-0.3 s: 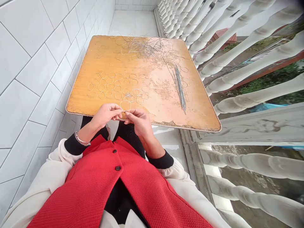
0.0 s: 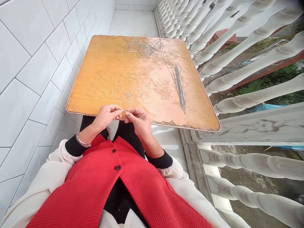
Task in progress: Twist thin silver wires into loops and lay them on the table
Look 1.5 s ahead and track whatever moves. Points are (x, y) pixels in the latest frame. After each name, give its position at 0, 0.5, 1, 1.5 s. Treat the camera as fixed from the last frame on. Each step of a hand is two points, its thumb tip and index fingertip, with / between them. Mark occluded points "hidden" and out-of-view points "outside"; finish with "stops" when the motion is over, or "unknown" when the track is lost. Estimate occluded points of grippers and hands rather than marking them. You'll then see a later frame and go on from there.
right hand: (123, 112)/(125, 114) (124, 111)/(125, 114) (130, 108)/(127, 113) (128, 108)/(127, 110)

